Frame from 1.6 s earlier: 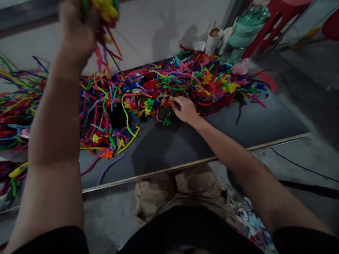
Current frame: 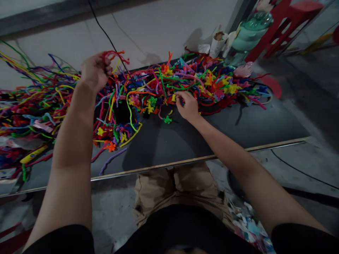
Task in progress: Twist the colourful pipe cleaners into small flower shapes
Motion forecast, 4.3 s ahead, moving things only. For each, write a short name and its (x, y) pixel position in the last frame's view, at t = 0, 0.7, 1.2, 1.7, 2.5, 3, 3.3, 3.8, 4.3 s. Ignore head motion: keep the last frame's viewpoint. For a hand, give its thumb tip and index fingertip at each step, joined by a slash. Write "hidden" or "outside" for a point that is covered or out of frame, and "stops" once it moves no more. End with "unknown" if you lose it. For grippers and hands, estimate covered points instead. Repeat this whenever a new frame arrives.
pink pipe cleaner: (144, 85) (147, 88) (145, 85) (152, 80) (172, 122) (161, 100) (168, 105) (173, 110) (168, 94)
yellow pipe cleaner flower: (174, 98) (196, 115) stops
left hand: (104, 49)/(111, 57) (141, 87)/(141, 87) (144, 90)/(146, 95) unknown

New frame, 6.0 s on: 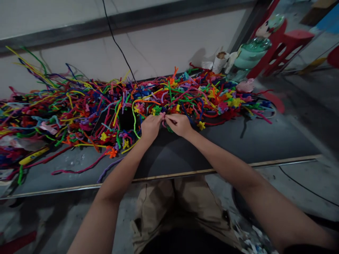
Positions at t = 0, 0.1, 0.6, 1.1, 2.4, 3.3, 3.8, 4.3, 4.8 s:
pink pipe cleaner: (164, 116) (164, 118) (165, 117) (168, 113) (168, 122) (168, 125) (165, 121) (165, 119) (164, 118)
left hand: (162, 118)/(164, 118) (162, 118)/(164, 120) (162, 120)/(165, 113) (160, 117)/(163, 111) (164, 122)/(165, 122) (167, 126)/(165, 126) (162, 117)/(161, 125) (165, 117)/(163, 120) (162, 116)/(163, 120)
right hand: (165, 119)/(163, 124) (165, 119)/(162, 122) (162, 116)/(162, 121) (167, 114)/(168, 119) (167, 122)/(168, 124) (166, 126)/(168, 127) (164, 123)/(165, 125) (166, 119)/(166, 123) (168, 118)/(165, 116)

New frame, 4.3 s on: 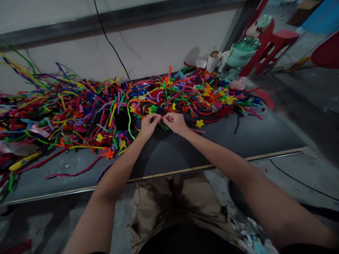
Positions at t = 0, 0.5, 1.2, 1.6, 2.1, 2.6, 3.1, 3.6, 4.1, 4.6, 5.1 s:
pink pipe cleaner: (162, 119) (160, 117) (162, 118) (163, 116) (165, 125) (164, 121) (166, 126) (163, 124) (163, 122) (165, 120) (163, 119)
left hand: (161, 116)/(160, 120) (158, 115)/(159, 119) (163, 118)/(162, 121) (161, 116)/(161, 121) (160, 125)/(163, 126) (162, 120)/(163, 123) (164, 127)/(161, 132) (164, 120)/(163, 124) (163, 119)/(163, 123) (166, 122)/(165, 125) (163, 121)/(163, 123)
right hand: (162, 119)/(162, 122) (164, 118)/(161, 115) (163, 117)/(161, 119) (161, 118)/(160, 119) (163, 126)/(164, 127) (165, 121)/(164, 123) (163, 127)/(165, 129) (163, 123)/(163, 125) (165, 120)/(164, 121) (164, 115)/(163, 118) (164, 119)/(163, 123)

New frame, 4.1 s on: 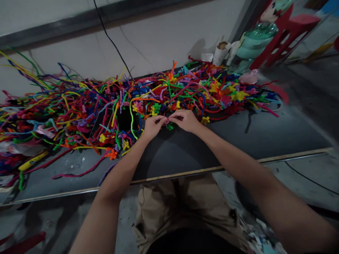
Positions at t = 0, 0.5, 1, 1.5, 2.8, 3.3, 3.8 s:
pink pipe cleaner: (167, 121) (170, 118) (167, 118) (173, 128) (168, 122) (169, 123) (168, 118)
left hand: (167, 118)/(167, 122) (170, 121)/(170, 124) (167, 120)/(167, 122) (165, 127)/(169, 127) (169, 122)/(168, 124) (170, 122)/(169, 125) (166, 117)/(167, 117)
right hand: (169, 118)/(168, 120) (168, 114)/(167, 117) (168, 118)/(167, 122) (171, 129)/(172, 133) (168, 122)/(168, 124) (169, 124)/(168, 126) (169, 117)/(168, 121)

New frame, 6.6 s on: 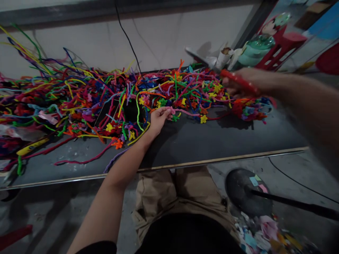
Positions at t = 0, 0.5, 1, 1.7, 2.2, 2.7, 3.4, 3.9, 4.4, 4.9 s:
scissors with yellow and orange handles: hidden (194, 118) (195, 118) (201, 93) (201, 96) stops

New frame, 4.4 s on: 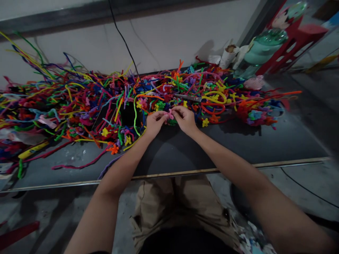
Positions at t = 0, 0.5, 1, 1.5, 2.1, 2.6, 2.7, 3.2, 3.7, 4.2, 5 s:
right hand: (172, 111)/(170, 112) (168, 116)/(166, 114) (168, 118)/(167, 118) (167, 118)/(168, 120) (171, 113)/(173, 117) (171, 116)/(174, 122) (171, 115)/(173, 121) (168, 117)/(169, 119) (168, 116)/(170, 120) (168, 114)/(168, 119) (168, 115)/(167, 117)

